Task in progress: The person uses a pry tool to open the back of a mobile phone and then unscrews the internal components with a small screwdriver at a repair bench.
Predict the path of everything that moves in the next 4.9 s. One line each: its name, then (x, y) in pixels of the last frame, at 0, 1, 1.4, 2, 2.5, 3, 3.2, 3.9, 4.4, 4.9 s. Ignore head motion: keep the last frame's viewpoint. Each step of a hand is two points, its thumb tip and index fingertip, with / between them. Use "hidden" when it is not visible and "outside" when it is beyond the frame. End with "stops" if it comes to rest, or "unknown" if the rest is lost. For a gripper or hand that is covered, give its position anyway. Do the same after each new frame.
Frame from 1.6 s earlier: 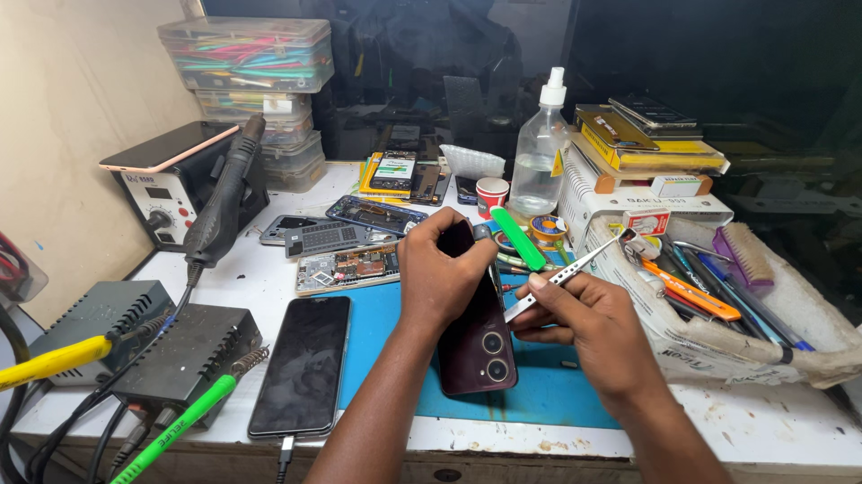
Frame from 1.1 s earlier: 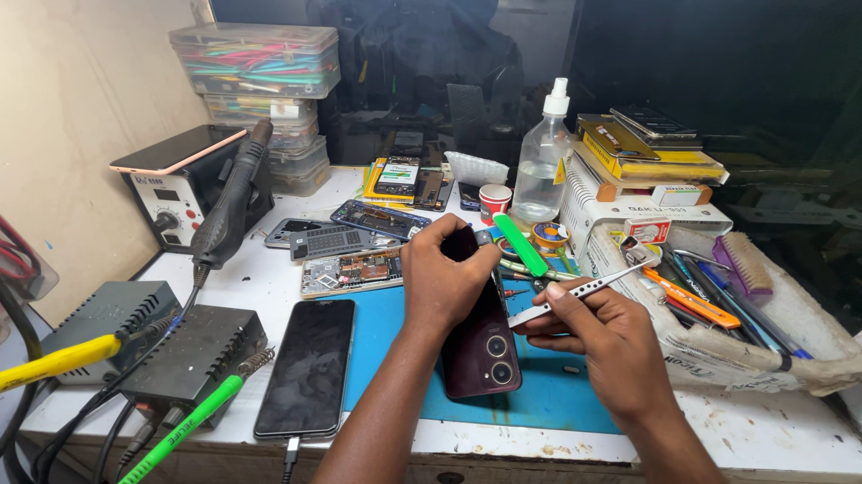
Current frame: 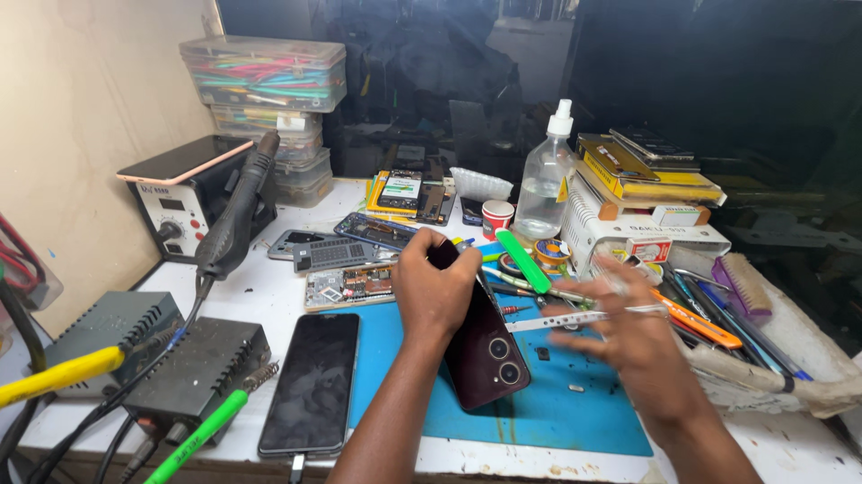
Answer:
perforated metal tweezers: (579, 317) (556, 293) (548, 288) (515, 256) (517, 257) (518, 253) (522, 255) (503, 253) (505, 257) (510, 261)
clear spray bottle: (547, 180) (547, 180) (547, 180) (545, 181) (669, 97) (618, 380) (621, 385) (581, 144) (542, 164) (545, 182)
left hand: (469, 251)/(453, 258) (481, 255)/(447, 250) (476, 256)/(449, 268) (454, 245)/(429, 269) (456, 246)/(431, 269) (449, 251)/(426, 269) (453, 253)/(427, 270) (438, 247)/(420, 268) (443, 243)/(421, 266) (447, 244)/(422, 266)
right hand: (605, 273)/(590, 261) (581, 268)/(566, 258) (568, 264)/(553, 257) (538, 144)/(567, 133) (708, 47)/outside (508, 343)/(483, 296) (499, 350)/(486, 312) (585, 78)/(620, 63) (535, 115)/(570, 99) (530, 140)/(571, 119)

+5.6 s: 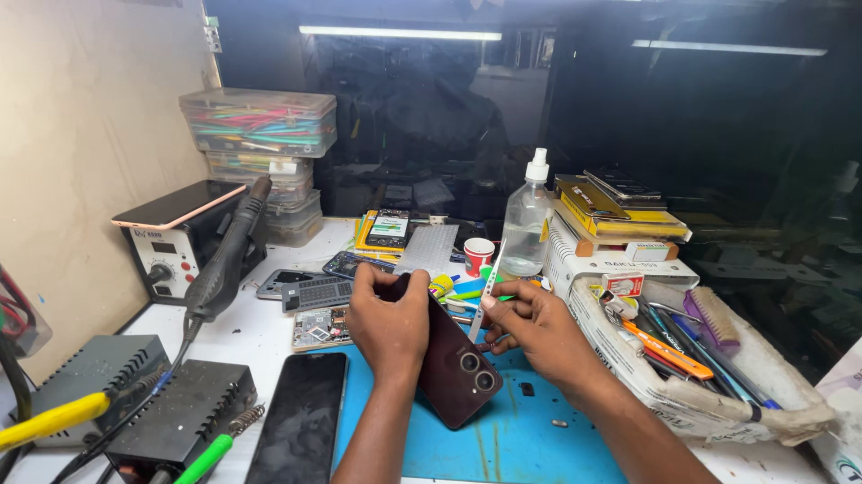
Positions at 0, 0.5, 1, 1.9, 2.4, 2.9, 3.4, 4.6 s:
smartphone body: (447, 355) (447, 350) (446, 352) (452, 330) (450, 307) stops
phone back cover, maroon outside and gray inside: (447, 358) (447, 354) (446, 354) (450, 333) (446, 307) stops
perforated metal tweezers: (488, 290) (513, 306) (511, 311) (522, 296) (528, 292) (533, 293) (526, 301) (526, 309)
left hand: (417, 274)/(398, 291) (426, 268)/(403, 281) (430, 269)/(409, 281) (460, 290)/(380, 267) (476, 300)/(401, 255) (481, 300)/(393, 249) (479, 303)/(401, 249) (480, 303)/(420, 237)
right hand: (489, 301)/(483, 300) (502, 300)/(494, 314) (500, 298)/(499, 315) (510, 293)/(501, 293) (520, 283)/(513, 287) (514, 290)/(510, 293) (511, 294)/(508, 303) (509, 302)/(501, 307)

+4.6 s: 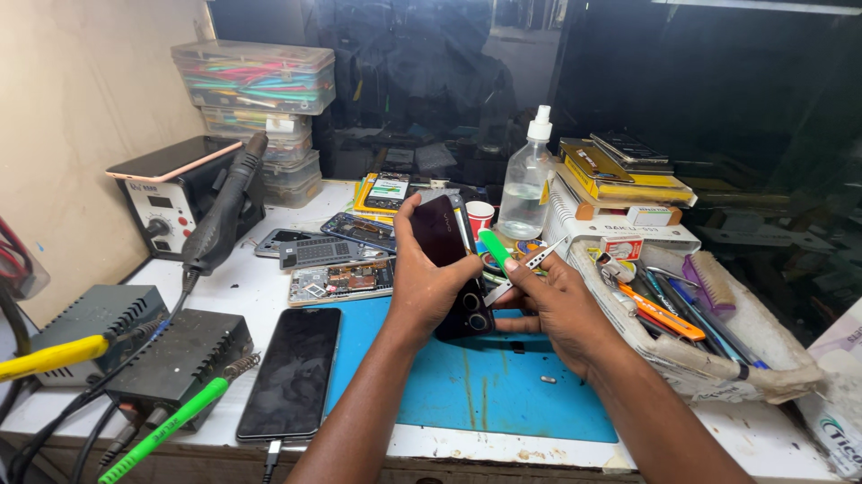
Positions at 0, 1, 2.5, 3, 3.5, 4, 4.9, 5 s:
smartphone body: (455, 266) (462, 268) (441, 267) (441, 268) (434, 266) (432, 267) (453, 265) (456, 265)
phone back cover, maroon outside and gray inside: (448, 265) (457, 266) (427, 264) (424, 265) (414, 263) (409, 265) (424, 263) (426, 265)
perforated metal tweezers: (525, 269) (545, 287) (530, 295) (527, 299) (522, 300) (517, 303) (501, 269) (504, 264)
left hand: (479, 260)/(421, 194) (492, 265)/(426, 193) (455, 255)/(393, 205) (447, 253)/(390, 209) (435, 253)/(382, 216) (430, 253)/(380, 217) (440, 257)/(410, 203) (438, 255)/(414, 202)
right hand: (509, 261)/(501, 268) (523, 289)/(521, 291) (511, 291)/(509, 303) (508, 295)/(508, 307) (493, 308)/(493, 310) (497, 305)/(495, 313) (475, 278)/(467, 292) (483, 278)/(470, 287)

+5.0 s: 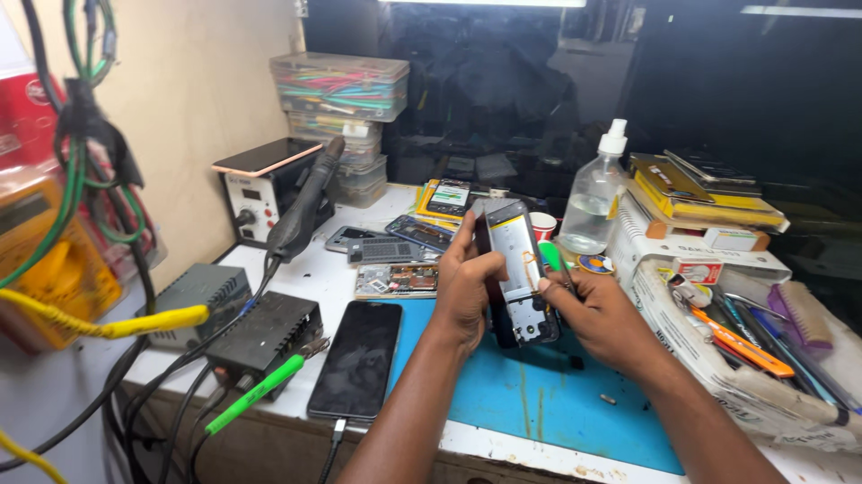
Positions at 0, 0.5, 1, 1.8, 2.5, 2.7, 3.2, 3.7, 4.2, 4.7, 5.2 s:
smartphone body: (517, 273) (512, 271) (522, 264) (553, 248) (548, 247) (550, 244) (559, 245) (558, 246) (581, 229) (577, 232) (574, 234)
phone back cover, maroon outside and gray inside: (488, 272) (490, 263) (487, 272) (493, 265) (487, 260) (488, 261) (497, 266) (496, 269) (513, 237) (509, 234) (502, 232)
perforated metal tweezers: (566, 276) (555, 298) (571, 281) (626, 256) (624, 259) (633, 256) (650, 252) (648, 252) (657, 255) (644, 256) (638, 257)
left hand: (501, 262)/(478, 209) (501, 263)/(502, 243) (495, 258)/(509, 251) (495, 246)/(501, 234) (484, 229)/(497, 224) (483, 232)/(497, 226) (493, 238)/(509, 230) (490, 241)/(505, 234) (529, 263)/(524, 259) (524, 266)/(516, 251) (511, 266)/(500, 242)
right hand: (543, 288)/(529, 297) (531, 296)/(535, 300) (548, 279)/(546, 293) (598, 254)/(574, 264) (563, 276)/(553, 268) (566, 272)/(556, 257) (589, 265)/(567, 255) (590, 267)/(568, 256) (595, 255)/(584, 238) (583, 258)/(574, 242) (582, 260)/(577, 238)

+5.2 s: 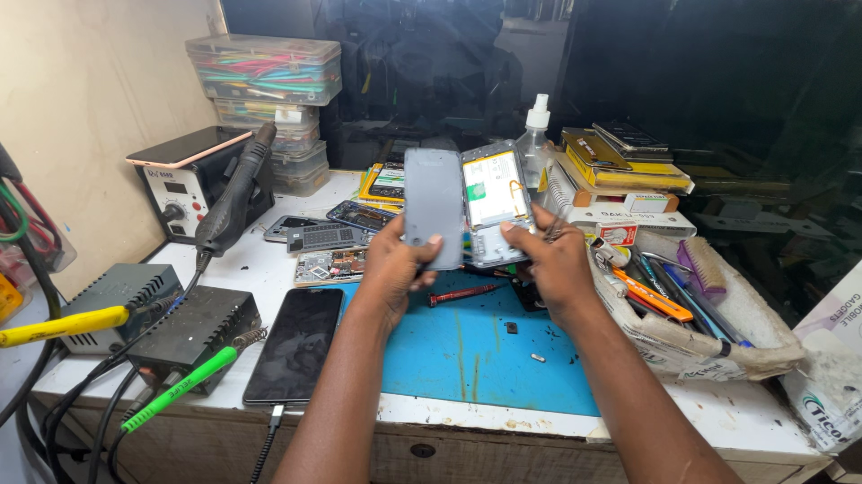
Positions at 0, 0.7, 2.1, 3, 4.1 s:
smartphone body: (498, 206) (523, 195) (549, 175) (538, 181) (536, 326)
phone back cover, maroon outside and gray inside: (434, 208) (373, 210) (455, 281) (451, 293) (451, 293)
perforated metal tweezers: (556, 223) (580, 221) (606, 224) (596, 227) (494, 222)
left hand: (442, 240)/(433, 218) (378, 221)/(367, 221) (408, 250)/(428, 251) (424, 291)/(438, 328) (537, 398)/(538, 361)
right hand: (506, 229)/(503, 210) (527, 219)/(525, 192) (552, 204)/(554, 181) (542, 210)/(544, 185) (480, 282)/(478, 255)

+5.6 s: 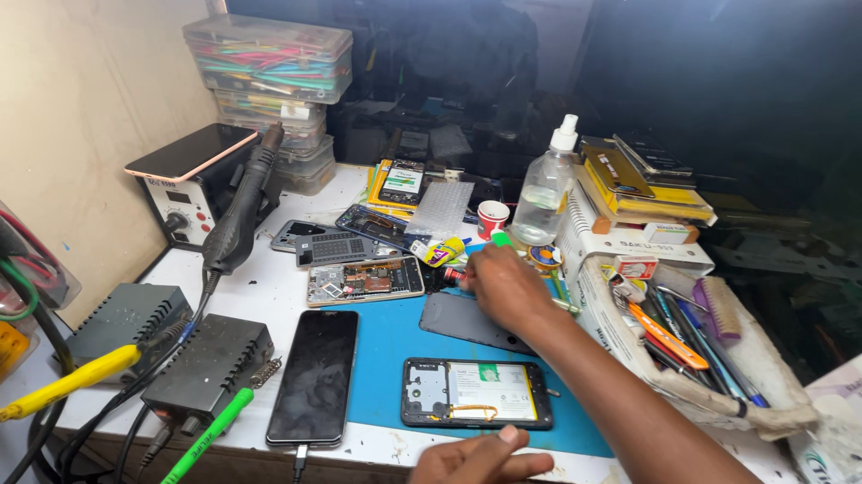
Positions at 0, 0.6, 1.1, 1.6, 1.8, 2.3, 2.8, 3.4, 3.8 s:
small red screwdriver: (461, 276) (493, 290) (478, 308) (467, 316) (471, 315) (470, 313) (478, 314) stops
left hand: (512, 432)/(521, 444) (470, 425)/(419, 313) (472, 422)/(416, 309) (470, 422)/(415, 313) (471, 423)/(414, 315) (471, 424)/(417, 311) (472, 428)/(416, 311) (473, 430)/(415, 313) (477, 422)/(432, 331)
right hand: (461, 278)/(472, 274) (491, 297)/(514, 261) (478, 312)/(496, 279) (460, 333)/(473, 290) (457, 335)/(477, 292) (458, 334)/(481, 289) (459, 335)/(485, 286) (470, 327)/(487, 283) (467, 324)/(488, 286)

